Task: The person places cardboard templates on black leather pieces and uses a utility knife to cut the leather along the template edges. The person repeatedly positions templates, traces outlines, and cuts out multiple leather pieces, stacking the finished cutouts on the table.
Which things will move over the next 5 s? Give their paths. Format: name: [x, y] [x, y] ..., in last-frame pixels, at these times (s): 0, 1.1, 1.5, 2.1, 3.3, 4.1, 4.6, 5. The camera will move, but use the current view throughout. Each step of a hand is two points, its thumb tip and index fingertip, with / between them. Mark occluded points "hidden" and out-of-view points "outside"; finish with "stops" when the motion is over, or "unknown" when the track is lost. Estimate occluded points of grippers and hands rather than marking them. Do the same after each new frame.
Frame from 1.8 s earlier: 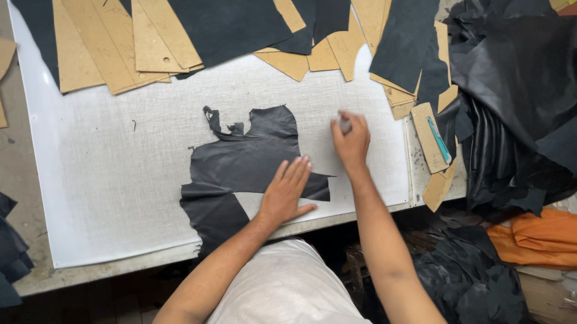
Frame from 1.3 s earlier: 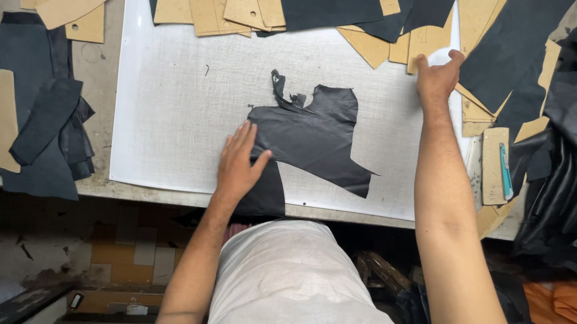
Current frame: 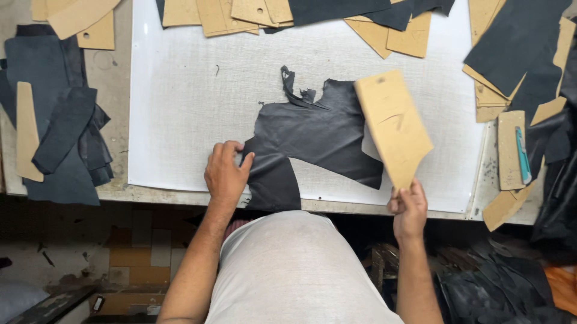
wide cardboard template with curved notch: [394, 126] [317, 142] [319, 141] [321, 143] [323, 141] [319, 142] [323, 143] [323, 145]
teal utility knife: [523, 157] [523, 157] [523, 157] [523, 157] [499, 174] [300, 105] [381, 143] [368, 148]
left hand: [251, 156]/[239, 148] [288, 156]/[288, 115] [292, 157]/[291, 116] [292, 156]/[290, 117] [333, 169]/[316, 134] [331, 166]/[316, 136] [332, 169]/[316, 137] [331, 173]/[329, 133]
right hand: [400, 185]/[398, 171] [363, 186]/[369, 177] [365, 185]/[371, 178] [439, 161]/[441, 158] [495, 158]/[506, 151] [304, 111]/[297, 98] [384, 145]/[372, 135] [364, 153]/[368, 144]

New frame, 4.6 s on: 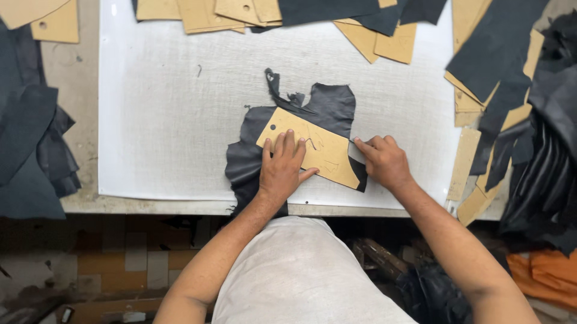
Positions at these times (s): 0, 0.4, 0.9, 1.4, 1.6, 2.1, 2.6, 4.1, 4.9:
wide cardboard template with curved notch: [308, 147] [304, 150] [299, 151] [296, 149] [299, 149] [323, 160] [324, 164] [308, 154] [369, 119]
teal utility knife: [365, 147] [355, 150] [381, 210] [351, 215] [368, 213] [258, 170] hidden [360, 236] [359, 214]
left hand: [317, 172]/[301, 140] [316, 176]/[314, 136] [310, 175]/[312, 144] [316, 183]/[350, 185] [324, 176]/[342, 176] [309, 132]/[336, 147] [312, 134]/[339, 152] [314, 166]/[330, 131] [355, 129]/[349, 117]
right hand: [368, 148]/[356, 138] [348, 156]/[352, 146] [371, 206]/[375, 195] [344, 210]/[353, 203] [359, 214]/[367, 205] [268, 132]/[277, 126] [264, 124]/[275, 123] [348, 221]/[350, 214] [345, 203]/[349, 193]

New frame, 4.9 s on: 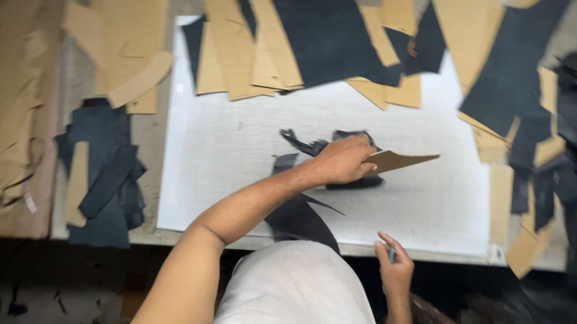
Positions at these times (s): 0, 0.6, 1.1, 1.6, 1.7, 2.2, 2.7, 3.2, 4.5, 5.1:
large irregular black leather piece: [300, 218] [300, 218] [300, 218] [300, 218] [300, 218] [300, 218] [300, 218] [300, 218] [303, 214] [293, 194]
wide cardboard template with curved notch: [392, 161] [117, 53] stops
teal utility knife: [391, 255] [384, 185] [431, 218] [435, 238] [456, 245] [436, 208] [307, 188] [319, 159] [329, 198] [333, 144]
black leather panel with curved notch: [353, 180] [345, 166] [397, 184] [403, 198] [413, 214] [410, 201] [291, 163] [282, 174] [109, 182] [109, 182]
matching black leather panel: [428, 43] [428, 43] [428, 43] [482, 69] [493, 74] [296, 161] [284, 158] [202, 211] hidden hidden
small tapered cardboard template marked 3: [78, 184] [78, 184] [78, 184] [78, 184] [78, 184] [78, 184] [78, 184] [78, 184] [61, 176] [90, 174]
left hand: [376, 170]/[370, 160] [290, 121]/[292, 104] [403, 106]/[419, 92] unknown
right hand: [378, 245]/[381, 234] [366, 183]/[380, 175] [414, 210]/[423, 205] [418, 227]/[427, 227] [434, 226]/[442, 225] [407, 193]/[425, 172] [306, 190]/[305, 167] [301, 174]/[300, 152] [308, 207]/[318, 194] [319, 150]/[320, 139]

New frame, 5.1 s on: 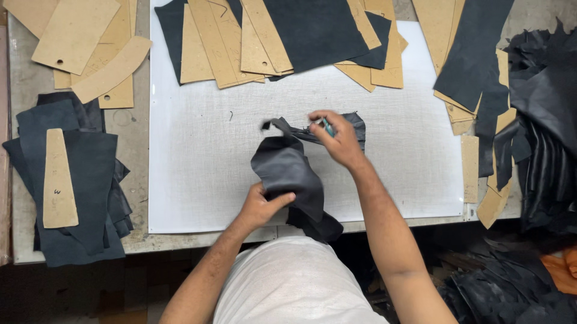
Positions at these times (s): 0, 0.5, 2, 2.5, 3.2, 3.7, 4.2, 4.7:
large irregular black leather piece: [290, 180] [224, 212] [313, 160] [307, 162] stops
teal utility knife: [327, 127] [378, 206] [403, 163] [401, 168] [401, 169] [393, 169] stops
small ragged black leather scrap: [338, 131] [389, 256] hidden hidden hidden hidden hidden hidden
left hand: [291, 198]/[289, 188] [234, 227]/[236, 201] [238, 160]/[229, 160] [277, 171]/[279, 152] [364, 190]/[354, 148] [233, 193]/[232, 183] [232, 190]/[213, 194] [228, 180]/[212, 179]
right hand: [313, 133]/[313, 123] [366, 224]/[362, 209] [383, 160]/[389, 161] [381, 163]/[389, 170] [382, 166]/[387, 169] [379, 168]/[385, 170] stops

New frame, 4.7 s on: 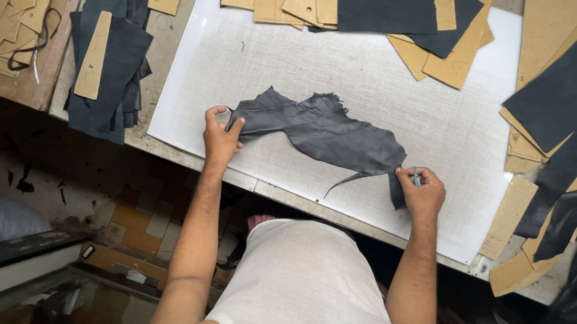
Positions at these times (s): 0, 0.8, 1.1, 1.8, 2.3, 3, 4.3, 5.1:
teal utility knife: [417, 178] [407, 180] [437, 190] outside [425, 246] [450, 236] [371, 143] [348, 144]
long narrow cardboard template: outside outside outside outside [384, 163] [408, 166] [330, 145] [325, 146]
black leather strip with angled ends: [559, 227] [559, 227] [559, 227] outside [402, 203] [254, 47] stops
left hand: [239, 120]/[226, 114] [319, 175]/[321, 138] [365, 210]/[380, 162] [370, 208]/[386, 166] [385, 203]/[397, 177] [268, 107]/[269, 84] [299, 163]/[301, 135] [301, 185]/[307, 146]
right hand: [399, 171]/[405, 177] [396, 172]/[406, 175] [432, 184]/[437, 184] [573, 255]/outside [416, 224]/[414, 216] [436, 211]/[444, 199] [370, 150]/[372, 131] [354, 151]/[344, 135]

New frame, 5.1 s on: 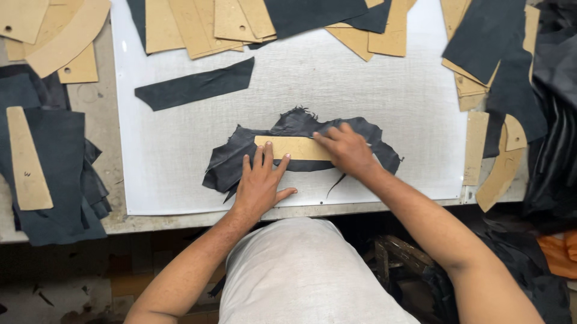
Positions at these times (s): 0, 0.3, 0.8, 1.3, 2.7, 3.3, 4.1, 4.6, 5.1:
large irregular black leather piece: [298, 146] [298, 146] [298, 146] [298, 146] [298, 146] [298, 146] [250, 158] hidden hidden
teal utility knife: [323, 140] [384, 145] hidden hidden [370, 163] [367, 155] [356, 226] [387, 212] [308, 171]
long narrow cardboard template: [302, 148] [309, 149] [322, 149] [323, 151] [319, 152] [331, 153] [316, 148] [316, 148] [186, 25]
left hand: [296, 194]/[286, 157] [289, 182]/[279, 153] [298, 136]/[323, 141] [300, 138]/[329, 146] [294, 139]/[330, 143] [325, 143]/[357, 145] [245, 158]/[228, 133] [307, 199]/[311, 181] [154, 72]/[155, 73]
right hand: [330, 144]/[316, 133] [393, 150]/[384, 142] [262, 164]/[265, 151] [262, 164]/[262, 152] [370, 169]/[356, 162] [361, 156]/[372, 146] [343, 212]/[350, 204] [372, 195]/[377, 186] [298, 171]/[303, 158]

